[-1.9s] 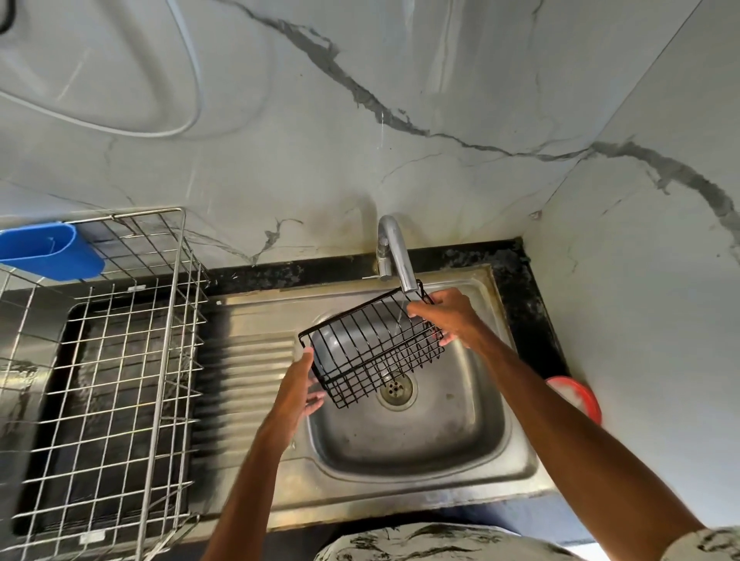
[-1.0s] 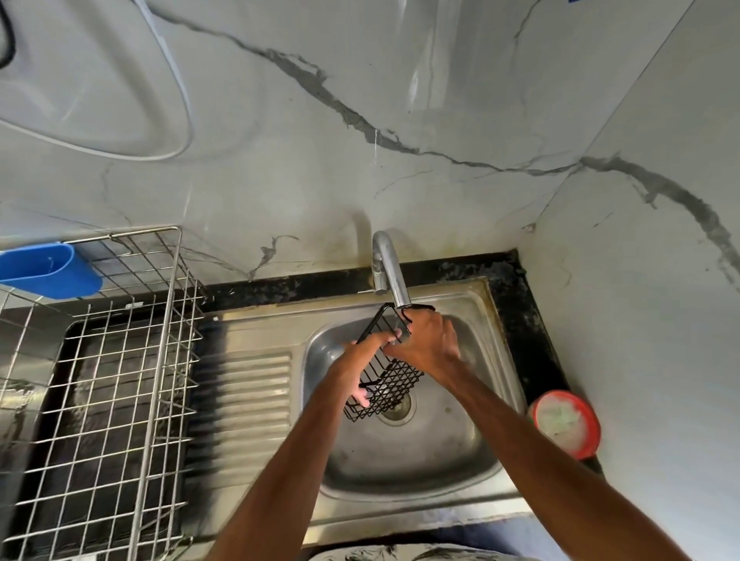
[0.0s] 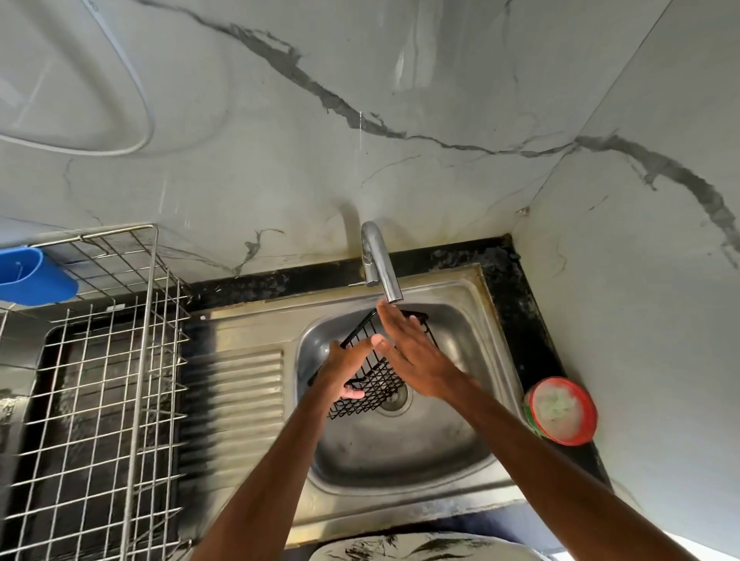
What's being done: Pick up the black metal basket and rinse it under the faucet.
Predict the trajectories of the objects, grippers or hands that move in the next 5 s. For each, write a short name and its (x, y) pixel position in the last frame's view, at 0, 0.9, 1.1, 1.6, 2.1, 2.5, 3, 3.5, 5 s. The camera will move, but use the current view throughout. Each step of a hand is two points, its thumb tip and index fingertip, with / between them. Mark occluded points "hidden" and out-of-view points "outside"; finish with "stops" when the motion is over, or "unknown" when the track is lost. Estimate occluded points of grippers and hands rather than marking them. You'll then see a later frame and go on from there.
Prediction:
black wire basket: (375, 363) (368, 363) (365, 358) (363, 353) (357, 355) (365, 358) (359, 350) (374, 340) (397, 357)
left hand: (378, 335)/(338, 340) (358, 326)/(333, 340) (359, 324)/(347, 338) (363, 326)/(356, 342) (346, 327)/(331, 354) (355, 351)/(351, 358) (334, 348)/(338, 359) (329, 340)/(312, 340) (379, 325)/(352, 339)
right hand: (376, 340)/(383, 303) (349, 331)/(362, 300) (342, 353)/(355, 309) (356, 346)/(369, 309) (345, 341)/(365, 308) (384, 302)/(385, 307) (374, 321)/(376, 322) (372, 330)/(380, 331) (371, 333)/(376, 304)

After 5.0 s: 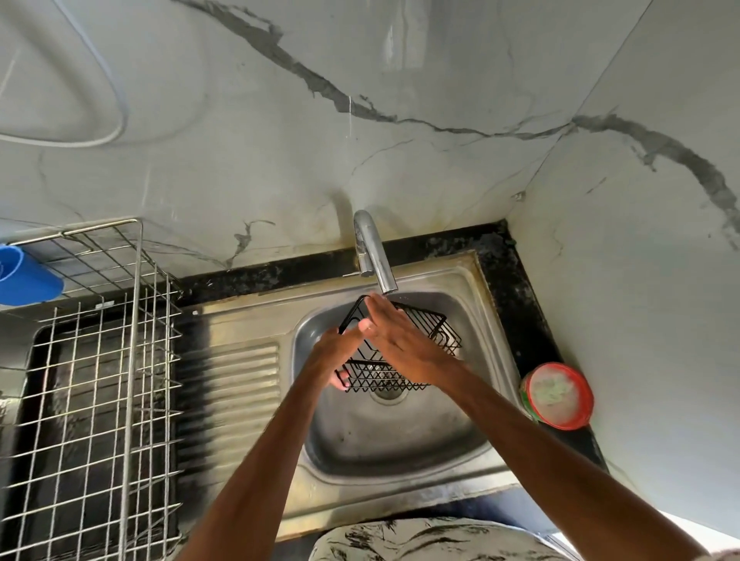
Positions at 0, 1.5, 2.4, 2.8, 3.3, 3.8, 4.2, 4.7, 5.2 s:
black wire basket: (393, 347) (366, 328) (352, 338) (345, 340) (346, 336) (348, 348) (345, 351) (354, 349) (372, 349)
left hand: (375, 316)/(348, 330) (345, 296)/(325, 327) (329, 308)/(318, 348) (323, 319)/(312, 344) (326, 319)/(312, 345) (315, 342)/(302, 356) (304, 360)/(305, 370) (297, 370)/(285, 361) (373, 319)/(344, 333)
right hand: (366, 325)/(371, 295) (348, 329)/(356, 287) (371, 318)/(375, 301) (388, 314)/(389, 300) (356, 317)/(361, 293) (382, 297)/(388, 302) (368, 310)/(383, 312) (376, 316)/(401, 310) (360, 327)/(395, 295)

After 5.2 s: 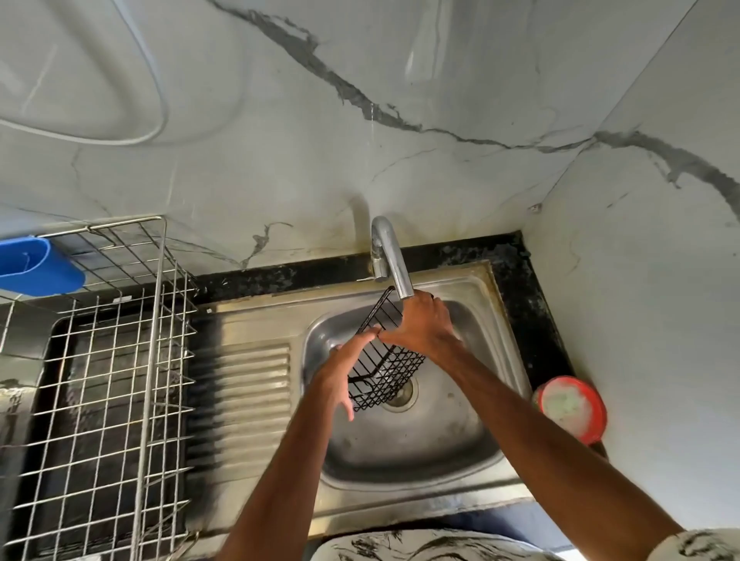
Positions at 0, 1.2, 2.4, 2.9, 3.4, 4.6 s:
black wire basket: (385, 354) (378, 356) (390, 354) (383, 350) (401, 373) (393, 368)
left hand: (389, 324)/(356, 338) (383, 336)/(345, 360) (391, 350)/(372, 356) (379, 351)/(359, 359) (378, 389)/(353, 349) (373, 336)/(370, 345)
right hand: (374, 332)/(409, 301) (377, 341)/(392, 293) (405, 292)/(407, 284) (405, 288)/(408, 288) (418, 328)/(417, 342) (404, 312)/(411, 314)

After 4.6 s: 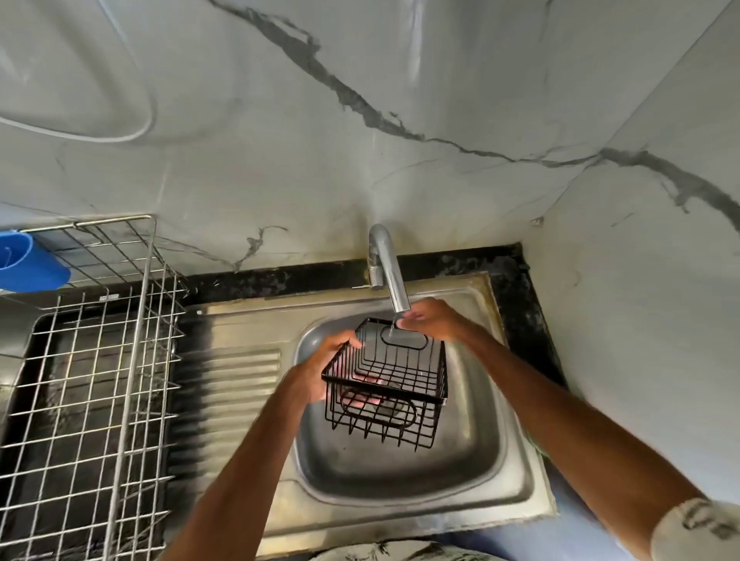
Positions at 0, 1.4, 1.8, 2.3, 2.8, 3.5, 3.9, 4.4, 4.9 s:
black wire basket: (386, 382) (385, 383) (377, 377) (378, 379) (379, 380) (378, 386) (368, 379) (380, 385) (384, 379)
left hand: (366, 349)/(363, 357) (375, 333)/(376, 335) (362, 330)/(367, 324) (362, 335)/(368, 315) (366, 346)/(358, 313) (366, 320)/(346, 329) (366, 327)/(340, 340) (382, 344)/(356, 346) (381, 348)/(362, 346)
right hand: (399, 324)/(407, 325) (400, 330)/(404, 332) (398, 346)/(399, 339) (388, 335)/(390, 325) (394, 336)/(400, 324) (389, 318)/(385, 330) (388, 325)/(388, 324) (392, 316)/(398, 307) (393, 343)/(391, 338)

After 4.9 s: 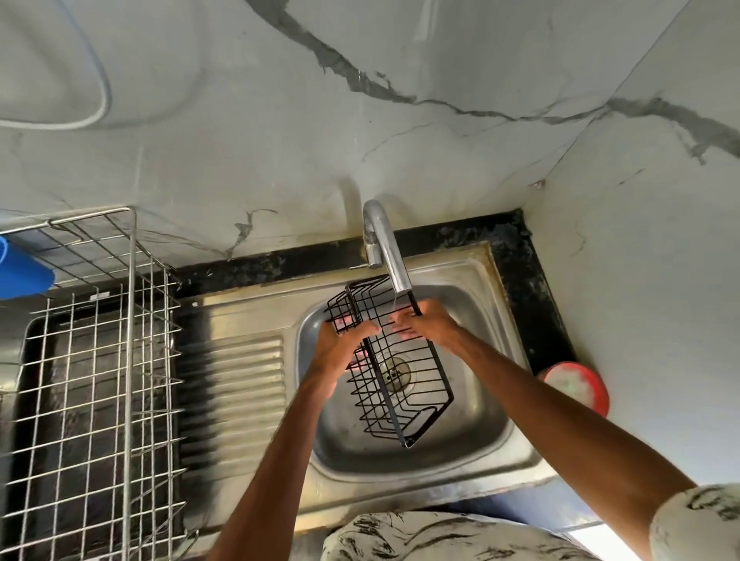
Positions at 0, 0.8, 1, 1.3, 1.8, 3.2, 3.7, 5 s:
black wire basket: (388, 359) (375, 349) (371, 348) (377, 357) (371, 342) (353, 310) (347, 304) (326, 319)
left hand: (383, 329)/(364, 327) (371, 315)/(360, 322) (371, 318)/(340, 312) (381, 320)/(348, 315) (379, 321)/(337, 296) (356, 312)/(315, 285) (347, 310)/(307, 297) (303, 289)/(278, 297)
right hand: (396, 321)/(393, 316) (386, 320)/(371, 282) (392, 348)/(379, 309) (393, 326)/(379, 288) (411, 371)/(390, 343) (397, 359)/(391, 323) (393, 360)/(393, 336) (377, 304)/(368, 316)

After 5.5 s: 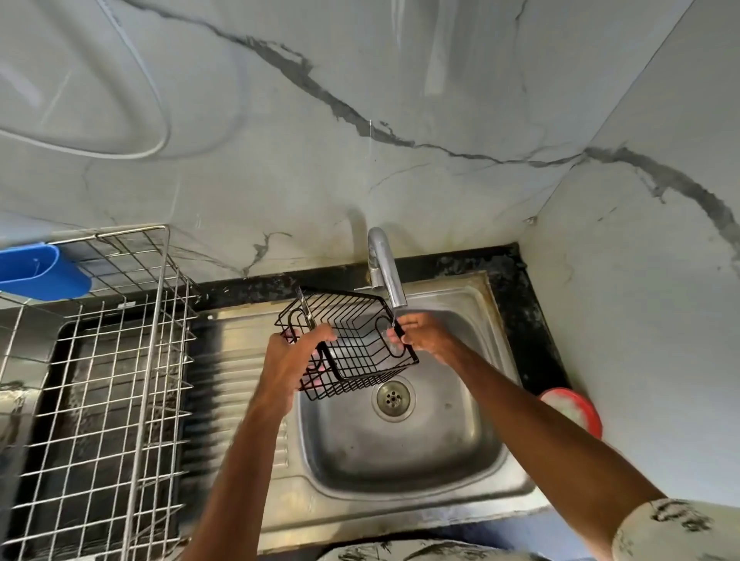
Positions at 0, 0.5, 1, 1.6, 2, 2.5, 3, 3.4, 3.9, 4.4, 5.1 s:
black wire basket: (346, 342) (352, 339) (346, 332) (350, 334) (351, 330) (345, 330) (356, 341) (364, 350) (363, 355) (366, 332) (371, 327)
left hand: (340, 329)/(309, 337) (342, 338)/(322, 336) (333, 325)/(307, 318) (331, 319)/(308, 312) (332, 316)/(315, 319) (324, 326)/(311, 318) (346, 359)/(305, 338) (319, 350)/(312, 345) (365, 340)/(335, 325) (366, 328)/(341, 288) (365, 333)/(351, 286)
right hand: (397, 343)/(390, 332) (401, 313)/(403, 302) (384, 349)/(377, 317) (382, 344)/(374, 316) (386, 341)/(376, 316) (381, 353)/(394, 368) (393, 353)/(385, 362) (400, 347)/(390, 345) (398, 332)/(390, 335) (381, 341)/(394, 312) (387, 351)/(393, 313)

